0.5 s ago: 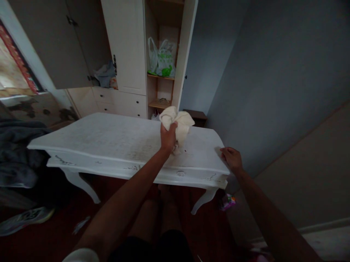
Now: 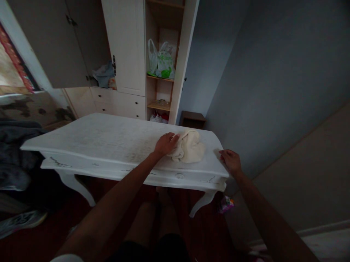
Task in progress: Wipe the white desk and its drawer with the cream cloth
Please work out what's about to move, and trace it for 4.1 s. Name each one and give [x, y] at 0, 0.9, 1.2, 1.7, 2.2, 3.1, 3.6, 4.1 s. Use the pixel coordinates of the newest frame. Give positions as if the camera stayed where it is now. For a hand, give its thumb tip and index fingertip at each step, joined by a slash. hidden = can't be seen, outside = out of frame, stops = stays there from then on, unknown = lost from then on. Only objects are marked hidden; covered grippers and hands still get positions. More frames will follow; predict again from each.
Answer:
white desk drawer: [180, 176] [180, 176] [180, 176] [180, 176] [180, 176] [180, 178] [181, 183] [182, 187]
left hand: [178, 135]/[176, 137] [142, 131]/[145, 142] [145, 132]/[146, 136] [149, 139]/[152, 140] [169, 181]/[171, 184] [178, 175]/[180, 178] [179, 186]/[183, 193] [180, 197]/[186, 205]

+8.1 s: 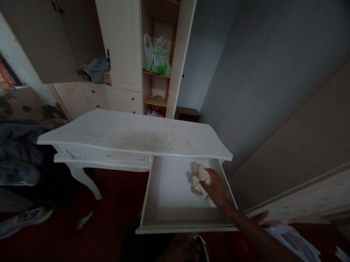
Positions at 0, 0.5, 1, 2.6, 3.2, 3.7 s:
cream cloth: [201, 180] [189, 165] [166, 166] [174, 217] [170, 214] [170, 213]
left hand: [188, 233]/[195, 242] [188, 233]/[195, 240] [188, 234]/[194, 241] [190, 236]/[197, 246] [191, 238]/[198, 244] [192, 240]/[197, 241]
right hand: [203, 180]/[204, 170] [198, 156]/[207, 153] [173, 158]/[183, 153] [175, 217]/[157, 223] [164, 221]/[151, 216] [162, 214]/[149, 221]

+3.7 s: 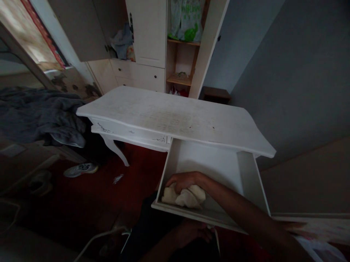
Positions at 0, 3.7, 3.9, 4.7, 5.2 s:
cream cloth: [185, 195] [217, 188] [217, 186] [219, 182] [220, 179]
left hand: [205, 226]/[210, 228] [203, 244]/[200, 252] [200, 221]/[201, 229] [206, 221]/[209, 226] [206, 220]/[209, 228]
right hand: [176, 194]/[164, 197] [211, 185]/[206, 170] unknown

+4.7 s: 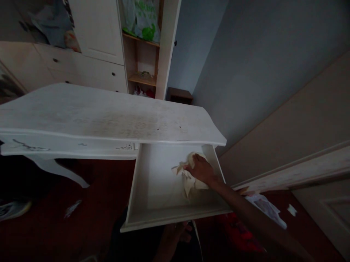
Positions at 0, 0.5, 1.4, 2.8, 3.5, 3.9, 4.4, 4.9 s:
cream cloth: [191, 177] [192, 174] [187, 165] [160, 168] [160, 182] [160, 183] [190, 181] [206, 179]
left hand: [184, 219]/[187, 222] [184, 218]/[188, 224] [184, 219]/[188, 224] [183, 220]/[189, 225] [186, 220]/[189, 230] [187, 221]/[188, 230] stops
right hand: [186, 167]/[192, 157] [193, 162]/[195, 156] [187, 153]/[190, 149] [149, 162]/[143, 160] [144, 211]/[138, 216] [149, 209]/[137, 216] [187, 204]/[178, 212] [210, 195]/[193, 184]

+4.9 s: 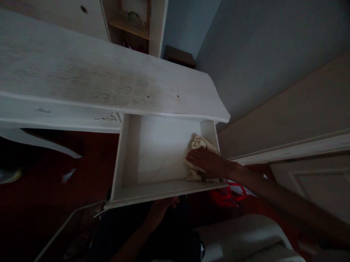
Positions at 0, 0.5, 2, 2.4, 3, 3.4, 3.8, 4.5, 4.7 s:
cream cloth: [200, 156] [199, 155] [211, 175] [246, 168] [222, 133] [213, 149] [221, 181] [151, 178] [153, 170]
right hand: [202, 171]/[186, 160] [196, 161]/[185, 151] [211, 182]/[208, 176] [246, 162]/[230, 157] [229, 133]/[231, 117] [216, 146]/[213, 132] [226, 184]/[216, 169] [145, 178]/[136, 167] [133, 184]/[132, 178]

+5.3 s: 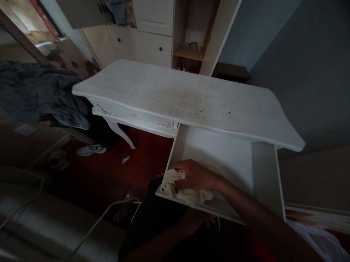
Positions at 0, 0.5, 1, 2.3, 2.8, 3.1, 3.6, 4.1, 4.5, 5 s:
cream cloth: [183, 188] [176, 151] [193, 184] [198, 149] [196, 161] [198, 172] [226, 187] [235, 183] [233, 153] [209, 147]
left hand: [216, 215]/[212, 220] [215, 214]/[215, 216] [214, 213]/[213, 218] [212, 213]/[213, 212] [212, 212]/[213, 214] [212, 210]/[211, 214] [210, 208]/[209, 216] [211, 208]/[210, 218] [211, 209]/[208, 223] [212, 209]/[206, 226]
right hand: [174, 183]/[170, 176] [178, 147]/[169, 136] [197, 183]/[182, 176] [184, 133]/[184, 128] [180, 157]/[176, 151] [182, 180]/[176, 171] [224, 199]/[213, 179] [237, 177]/[231, 165] [234, 149]/[235, 139] [207, 143]/[206, 133]

